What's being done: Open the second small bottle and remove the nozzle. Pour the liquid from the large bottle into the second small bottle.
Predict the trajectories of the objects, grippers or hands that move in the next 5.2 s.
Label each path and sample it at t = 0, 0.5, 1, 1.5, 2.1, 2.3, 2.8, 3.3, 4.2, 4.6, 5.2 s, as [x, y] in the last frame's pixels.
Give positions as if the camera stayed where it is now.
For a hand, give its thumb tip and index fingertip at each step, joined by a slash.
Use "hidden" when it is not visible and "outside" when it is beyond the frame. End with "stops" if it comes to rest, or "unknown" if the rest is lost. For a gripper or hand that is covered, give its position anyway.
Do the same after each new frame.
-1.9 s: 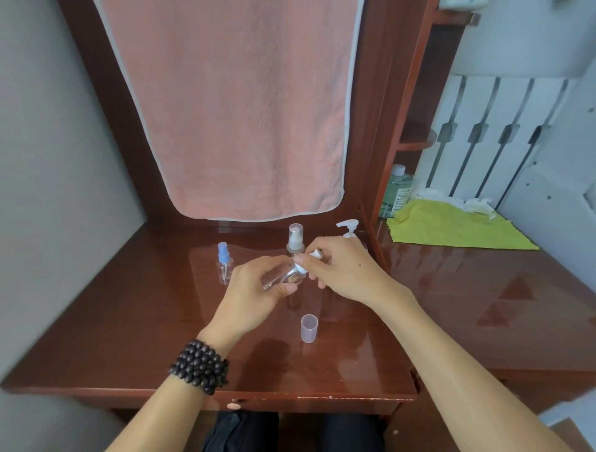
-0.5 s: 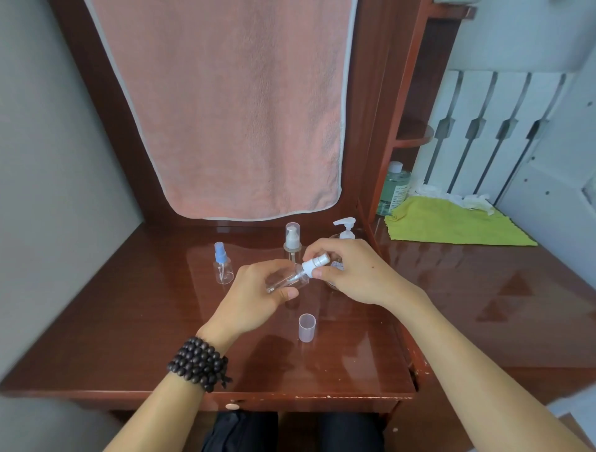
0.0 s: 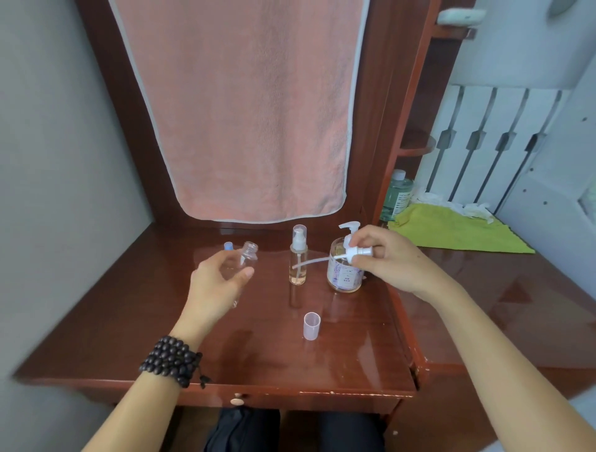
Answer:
small clear plastic bottle: [239, 267] [255, 274] [281, 272] [330, 248] [336, 237] [337, 237] [335, 241] [336, 241] [337, 238] stops
white spray nozzle with tube: [351, 253] [326, 314] [321, 318] [320, 311] stops
left hand: [248, 268]/[244, 256] [264, 274]/[259, 255] [291, 272]/[287, 255] [337, 249]/[331, 242] [337, 242]/[331, 245] [339, 242]/[337, 243] [333, 246]/[334, 246] [334, 245]/[334, 245] stops
right hand: [355, 261]/[351, 250] [331, 320]/[318, 305] [329, 314]/[318, 296] [363, 227]/[347, 217] [375, 239]/[350, 223] [377, 239]/[350, 223] [372, 247]/[347, 227] [373, 247]/[348, 229] [367, 247]/[347, 223] [369, 246]/[347, 226] [371, 242]/[349, 224]

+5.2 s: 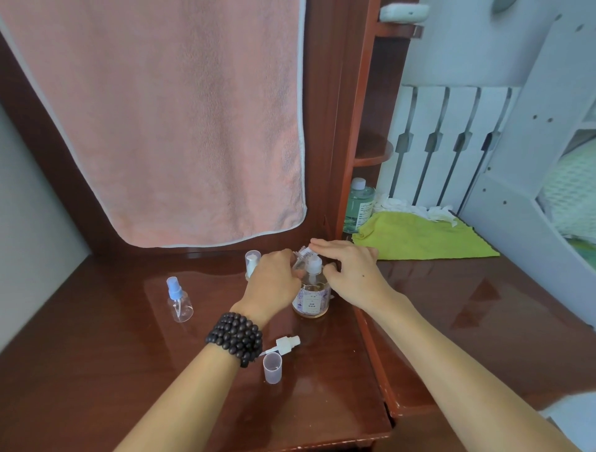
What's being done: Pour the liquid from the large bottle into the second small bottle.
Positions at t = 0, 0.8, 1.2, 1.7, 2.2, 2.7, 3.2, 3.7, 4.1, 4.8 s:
right hand: [333, 265]/[307, 246] [328, 274]/[305, 251] [327, 263]/[307, 243] [327, 271]/[305, 247] [331, 273]/[307, 249] [327, 266]/[307, 242] [323, 267]/[305, 244] [324, 277]/[305, 252] [324, 269]/[308, 246] [323, 269]/[306, 247]

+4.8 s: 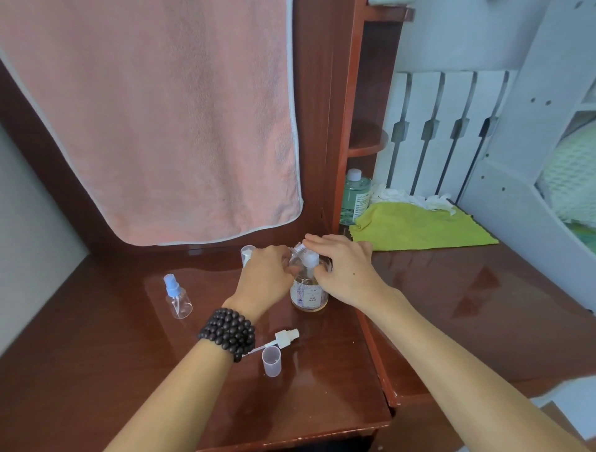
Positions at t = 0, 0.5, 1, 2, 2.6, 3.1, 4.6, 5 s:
right hand: [319, 261]/[301, 240] [318, 260]/[301, 236] [321, 262]/[301, 240] [325, 261]/[301, 238] [323, 260]/[302, 237] [323, 263]/[301, 238] [324, 264]/[302, 235] [325, 273]/[302, 243]

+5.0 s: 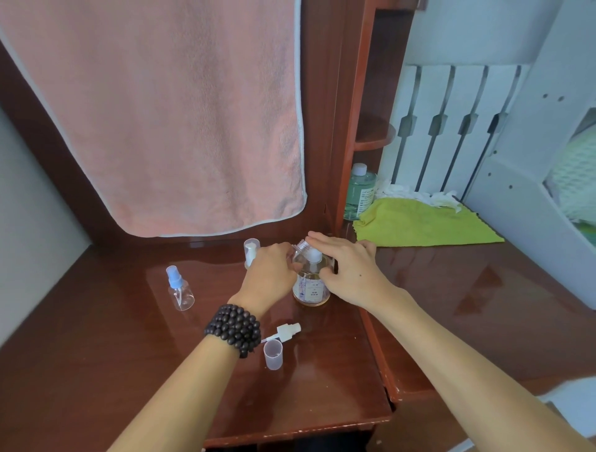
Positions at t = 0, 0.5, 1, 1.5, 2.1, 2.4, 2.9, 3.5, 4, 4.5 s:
right hand: [328, 267]/[306, 237] [323, 261]/[306, 232] [324, 257]/[307, 228] [324, 263]/[304, 235] [328, 264]/[305, 237] [325, 258]/[305, 228] [324, 268]/[304, 235] [330, 264]/[306, 235] [332, 259]/[307, 230] [328, 255]/[306, 229]

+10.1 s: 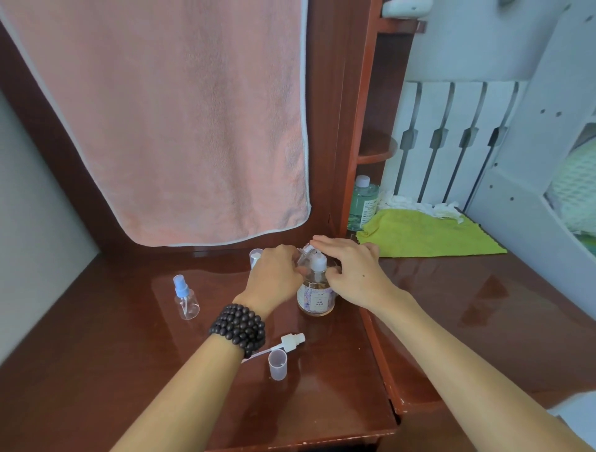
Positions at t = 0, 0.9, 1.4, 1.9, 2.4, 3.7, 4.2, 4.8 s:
right hand: [337, 269]/[310, 240] [339, 275]/[309, 243] [337, 271]/[311, 239] [334, 280]/[309, 244] [339, 283]/[310, 246] [332, 273]/[309, 242] [326, 271]/[309, 238] [325, 274]/[310, 241]

